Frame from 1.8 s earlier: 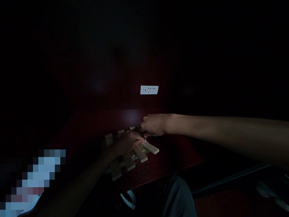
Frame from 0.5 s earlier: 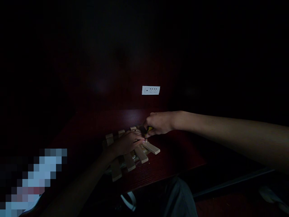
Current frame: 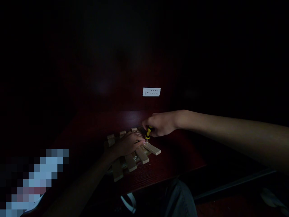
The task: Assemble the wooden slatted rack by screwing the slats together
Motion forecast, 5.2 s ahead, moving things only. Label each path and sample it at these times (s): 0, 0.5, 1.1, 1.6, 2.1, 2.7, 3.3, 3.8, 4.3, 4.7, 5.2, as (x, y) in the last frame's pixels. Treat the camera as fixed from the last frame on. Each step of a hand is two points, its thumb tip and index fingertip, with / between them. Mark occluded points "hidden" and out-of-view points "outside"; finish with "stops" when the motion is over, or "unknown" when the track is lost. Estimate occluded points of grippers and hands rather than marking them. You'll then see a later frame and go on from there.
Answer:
wooden slatted rack: (130, 154) (129, 153) (129, 153) (130, 153) (130, 153) (130, 152) (130, 153) (129, 152) (131, 151) (130, 148) (130, 148)
right hand: (153, 136)/(147, 133) (147, 133)/(151, 133) (150, 133)/(146, 132) (150, 134)/(151, 133) (150, 136)/(148, 130) (146, 133)/(150, 129) (144, 131)/(143, 132) (144, 128)/(138, 125) (151, 127)/(143, 123) (152, 128)/(142, 120) (148, 130)/(140, 124)

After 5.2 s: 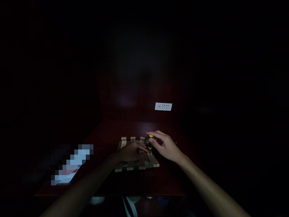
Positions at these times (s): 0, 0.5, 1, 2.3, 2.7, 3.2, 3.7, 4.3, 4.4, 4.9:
right hand: (151, 140)/(146, 134) (152, 140)/(147, 135) (153, 141)/(149, 136) (153, 141)/(146, 134) (154, 140)/(147, 134) (156, 140)/(148, 133) (156, 140)/(150, 133) (156, 139)/(151, 135) (156, 139)/(152, 135) (158, 141)/(151, 130)

